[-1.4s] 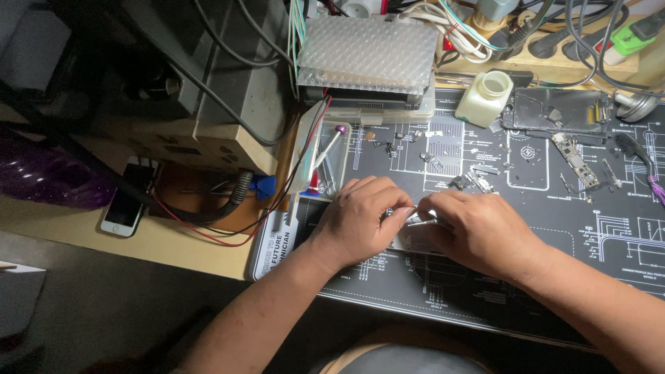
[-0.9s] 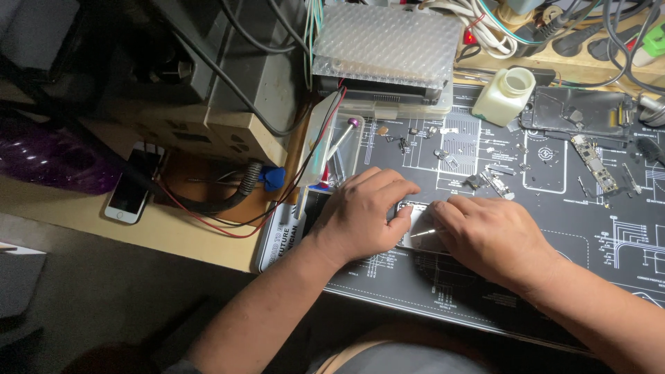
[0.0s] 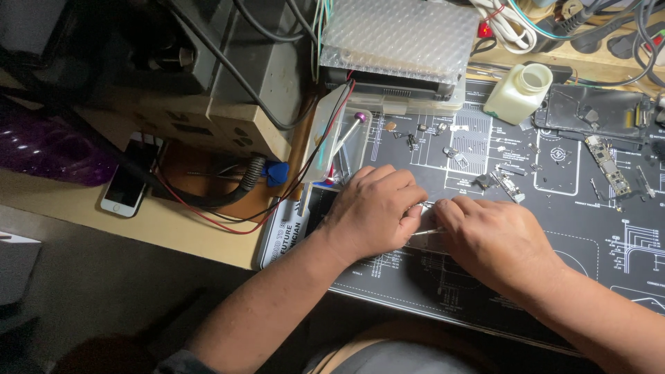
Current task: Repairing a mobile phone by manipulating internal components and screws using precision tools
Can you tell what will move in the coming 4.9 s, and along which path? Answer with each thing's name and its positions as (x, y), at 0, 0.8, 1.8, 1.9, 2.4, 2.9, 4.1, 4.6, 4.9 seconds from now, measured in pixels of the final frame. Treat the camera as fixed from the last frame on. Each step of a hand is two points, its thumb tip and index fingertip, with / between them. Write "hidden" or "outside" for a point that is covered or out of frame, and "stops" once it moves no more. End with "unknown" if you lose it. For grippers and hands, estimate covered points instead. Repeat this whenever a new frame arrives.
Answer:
silver phone back housing: (424, 229) (429, 229) (414, 227) (416, 228) (428, 226) (439, 223) (453, 224) stops
silver precision screwdriver with black cap: (442, 230) (458, 247) (533, 182) (531, 180) (498, 176) (532, 170) (503, 181) stops
left hand: (412, 207)/(413, 209) (422, 204)/(419, 206) (365, 232)/(375, 220) (367, 233)/(376, 220) (375, 229)/(387, 220) (385, 229)/(396, 222) (444, 225)/(442, 204) (446, 225)/(445, 216) (443, 223)/(442, 217)
right hand: (451, 221)/(459, 229) (466, 235)/(448, 213) (513, 194)/(513, 158) (509, 183)/(505, 166) (475, 184)/(470, 170) (500, 181)/(501, 164) (491, 194)/(482, 188) stops

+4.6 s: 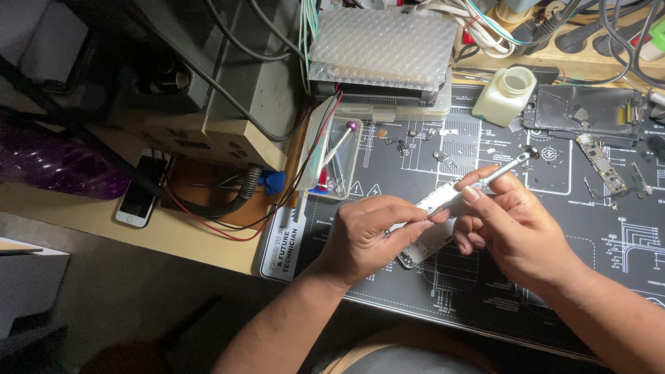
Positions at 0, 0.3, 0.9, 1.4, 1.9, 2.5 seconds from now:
silver precision screwdriver with black cap: (481, 184) (482, 184) (482, 185) (490, 189) (465, 248) (448, 237)
left hand: (428, 225)/(425, 217) (426, 224)/(424, 217) (430, 223)/(421, 220) (403, 214)/(406, 202) (400, 225)/(401, 206) (397, 217)/(402, 214)
right hand: (469, 194)/(464, 190) (470, 196)/(463, 191) (469, 197)/(460, 189) (477, 203)/(466, 188) (466, 273)/(440, 236) (460, 253)/(442, 233)

